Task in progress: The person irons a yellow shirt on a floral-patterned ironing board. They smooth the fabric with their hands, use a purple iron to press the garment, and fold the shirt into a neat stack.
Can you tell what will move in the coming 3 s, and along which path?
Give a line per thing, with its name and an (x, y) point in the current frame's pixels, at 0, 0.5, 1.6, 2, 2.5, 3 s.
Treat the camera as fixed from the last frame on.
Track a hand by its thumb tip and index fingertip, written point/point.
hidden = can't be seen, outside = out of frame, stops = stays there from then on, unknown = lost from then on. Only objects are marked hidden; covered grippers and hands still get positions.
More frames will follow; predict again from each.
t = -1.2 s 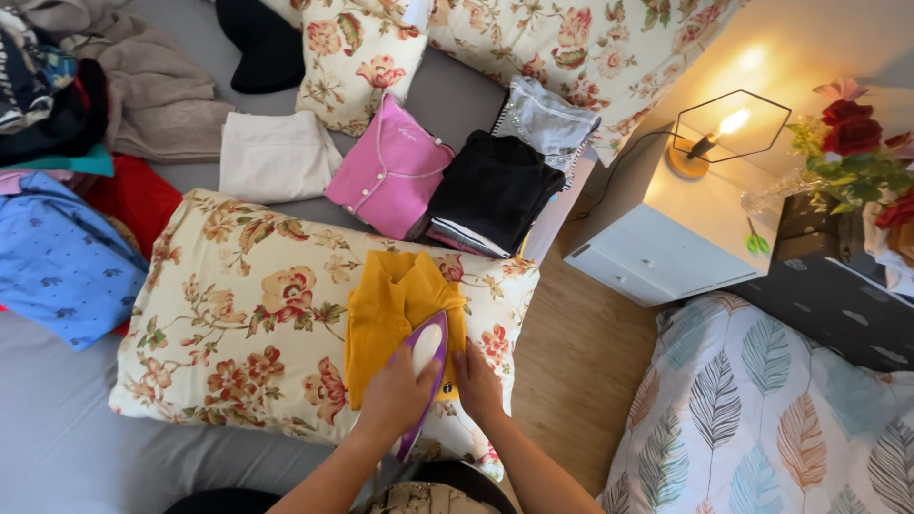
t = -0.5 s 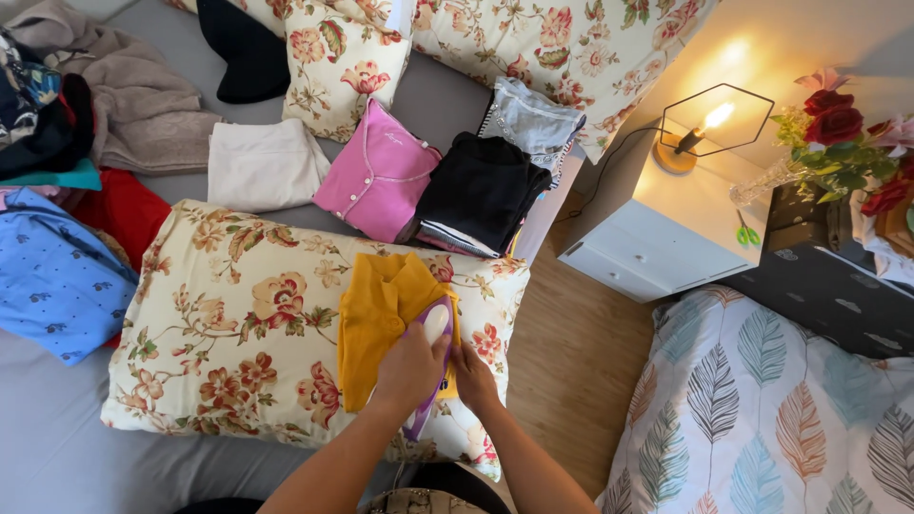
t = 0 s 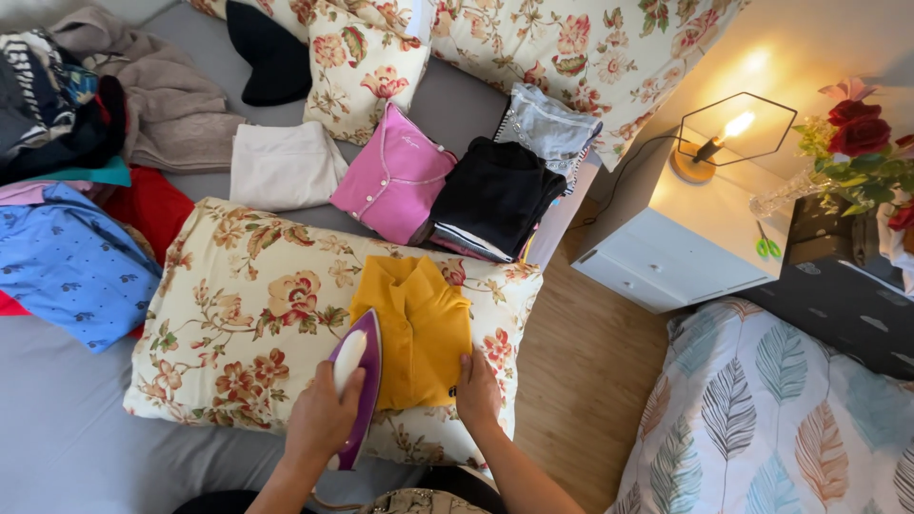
purple and white iron: (354, 383) (301, 392) (268, 309) (251, 308) (238, 308) (246, 305)
folded yellow shirt: (411, 333) (411, 333) (411, 333) (395, 335) (389, 334) (408, 283)
left hand: (359, 377)/(336, 380) (298, 378)/(278, 393) (265, 288)/(247, 297) (265, 305)/(247, 300) (291, 317)/(266, 300) (353, 300)/(383, 309)
right hand: (465, 358)/(468, 354) (465, 358)/(468, 367) (434, 342)/(454, 334) (436, 350)/(430, 346) (434, 359)/(431, 328) (444, 313)/(442, 278)

